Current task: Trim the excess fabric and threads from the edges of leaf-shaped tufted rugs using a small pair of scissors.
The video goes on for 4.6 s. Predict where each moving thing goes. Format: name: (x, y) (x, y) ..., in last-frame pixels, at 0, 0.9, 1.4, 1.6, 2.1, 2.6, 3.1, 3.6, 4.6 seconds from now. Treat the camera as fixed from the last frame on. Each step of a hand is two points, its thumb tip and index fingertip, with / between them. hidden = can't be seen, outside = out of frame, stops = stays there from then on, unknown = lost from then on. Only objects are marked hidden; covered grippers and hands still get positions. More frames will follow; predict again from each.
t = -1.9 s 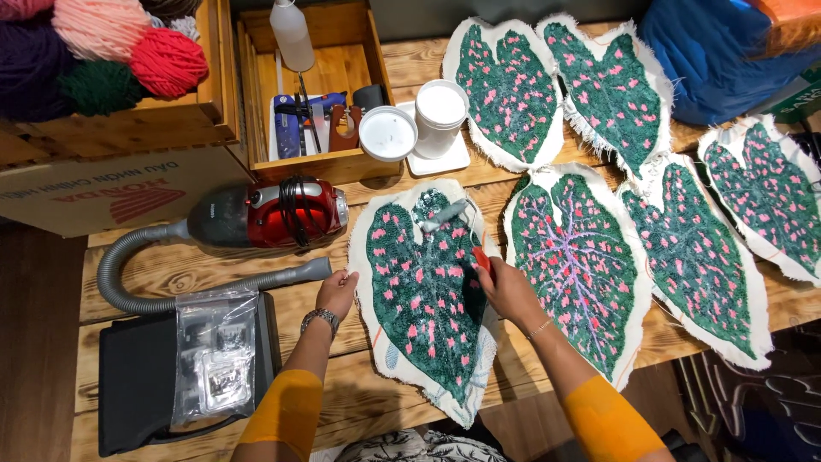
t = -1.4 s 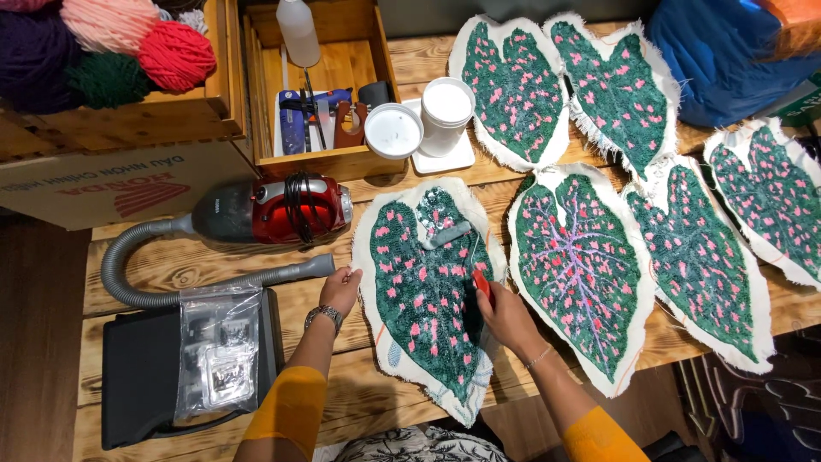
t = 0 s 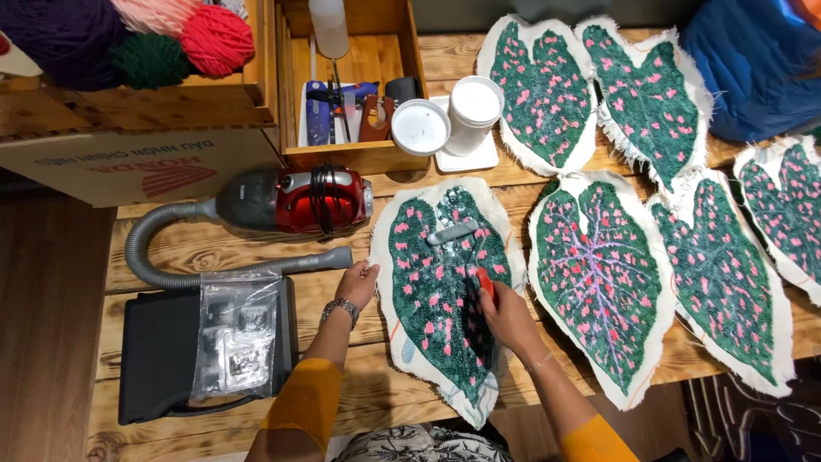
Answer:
small paint roller with red handle: (475, 259) (474, 243) (447, 239) (437, 227) (440, 228) (437, 221) (436, 242) (504, 203) (525, 115)
right hand: (482, 291)/(488, 296) (484, 270)/(489, 274) (457, 266)/(466, 275) (442, 254)/(450, 257) (449, 255)/(458, 263) (444, 243)/(456, 250) (448, 272)/(460, 277) (516, 228)/(528, 251) (530, 142)/(526, 154)

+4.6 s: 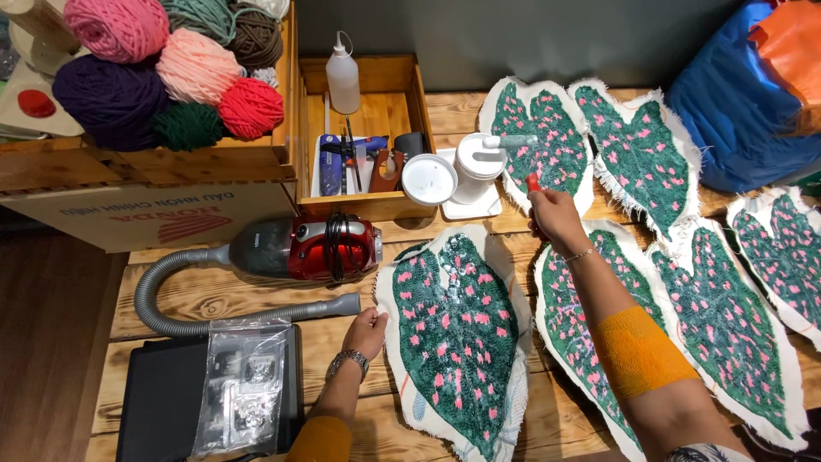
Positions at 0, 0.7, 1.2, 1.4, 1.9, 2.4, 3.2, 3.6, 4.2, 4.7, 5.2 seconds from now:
small paint roller with red handle: (527, 169) (518, 175) (489, 279) (465, 311) (463, 325) (480, 343) (487, 378) (473, 398) (470, 401) (471, 374) (459, 350)
left hand: (386, 315)/(378, 326) (385, 314)/(379, 324) (382, 311)/(377, 320) (382, 312)/(377, 320) (395, 330)/(381, 336) (389, 348)/(382, 352) (413, 398)/(395, 402) (408, 400)/(393, 406) (403, 398)/(391, 404) stops
right hand: (533, 194)/(529, 204) (541, 184)/(514, 193) (519, 299)/(516, 328) (488, 336)/(493, 351) (482, 349)/(490, 354) (497, 370)/(506, 373) (507, 409)/(512, 404) (499, 427)/(502, 422) (495, 429)/(500, 429) (491, 403)/(497, 404) (477, 375)/(488, 384)

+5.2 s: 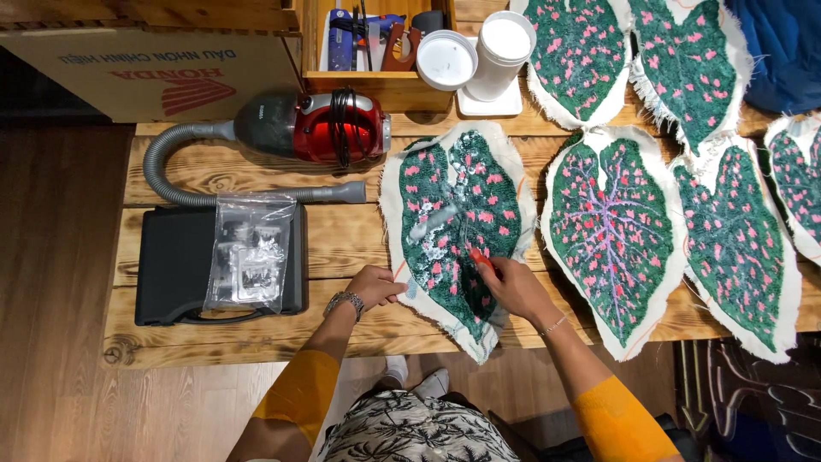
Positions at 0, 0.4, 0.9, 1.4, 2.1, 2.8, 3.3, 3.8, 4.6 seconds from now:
small paint roller with red handle: (464, 243) (485, 231) (509, 269) (499, 289) (499, 299) (507, 310) (502, 306) (529, 294) (500, 310)
left hand: (405, 287)/(396, 292) (407, 288)/(398, 293) (407, 290)/(399, 294) (408, 291)/(400, 296) (437, 321)/(429, 331) (441, 324)/(438, 329) stops
right hand: (480, 265)/(490, 277) (500, 254)/(511, 267) (529, 291)/(540, 302) (524, 311)/(530, 314) (528, 322)/(533, 320) (536, 334)/(542, 332) (534, 332)/(543, 328) (555, 316)/(564, 314) (528, 336)/(534, 330)

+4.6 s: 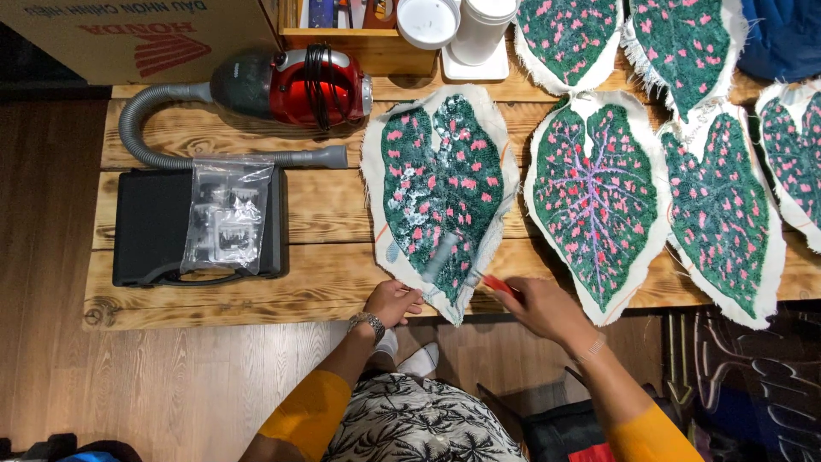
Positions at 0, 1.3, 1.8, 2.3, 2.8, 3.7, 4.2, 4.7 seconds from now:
small paint roller with red handle: (473, 271) (487, 296) (506, 303) (491, 307) (479, 293) (450, 275) (437, 266) (436, 276)
right hand: (499, 295)/(506, 291) (520, 323)/(525, 317) (530, 326)/(533, 316) (510, 336)/(516, 335) (493, 321)/(500, 320) (465, 301)/(468, 292) (448, 294)/(456, 285) (446, 310)/(451, 302)

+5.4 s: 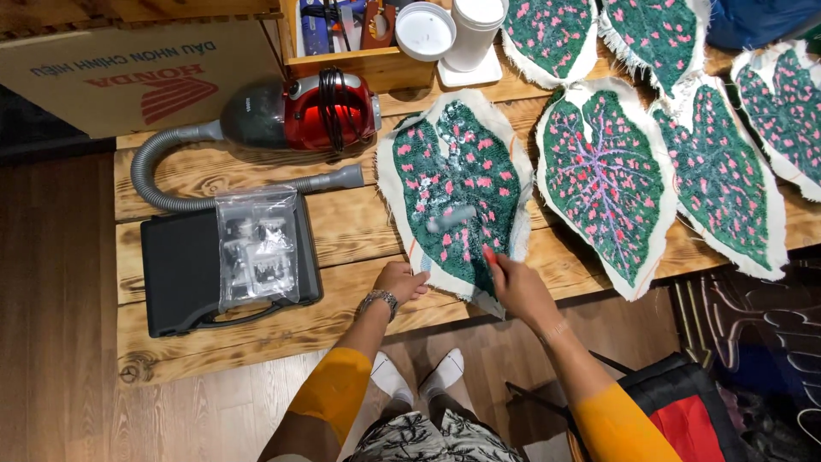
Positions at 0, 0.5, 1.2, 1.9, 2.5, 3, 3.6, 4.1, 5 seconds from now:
small paint roller with red handle: (478, 240) (485, 249) (463, 211) (457, 203) (462, 203) (452, 203) (452, 223) (456, 239) (441, 217)
left hand: (428, 274)/(424, 280) (428, 271)/(425, 277) (428, 272)/(423, 279) (430, 274)/(422, 281) (425, 276)/(397, 237) (430, 281)/(392, 226) stops
right hand: (493, 265)/(493, 264) (497, 273)/(499, 273) (473, 235)/(477, 239) (466, 231)/(473, 236) (472, 231)/(478, 233) (463, 229)/(470, 233) (465, 253)/(472, 254) (467, 273)/(472, 265) (449, 244)/(453, 241)

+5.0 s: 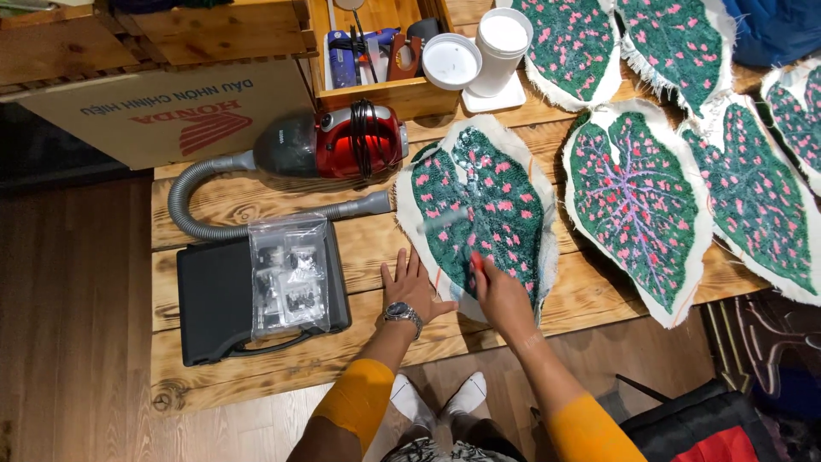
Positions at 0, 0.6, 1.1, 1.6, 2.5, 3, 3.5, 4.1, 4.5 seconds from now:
small paint roller with red handle: (470, 244) (475, 240) (492, 259) (509, 274) (518, 189) (514, 187) (486, 189) (508, 191) (513, 175)
left hand: (454, 310)/(417, 255) (456, 310)/(419, 255) (457, 309)/(419, 250) (456, 309)/(418, 248) (441, 154)/(435, 147) (410, 222)/(404, 214) (425, 145)/(427, 137) (421, 142)/(424, 142) (428, 138)/(428, 139)
right hand: (478, 271)/(481, 268) (484, 267)/(486, 262) (504, 290)/(506, 280) (527, 298)/(529, 288) (550, 211)/(545, 195) (549, 203)/(544, 188) (518, 190)/(512, 186) (532, 193)/(525, 200) (536, 176)/(532, 181)

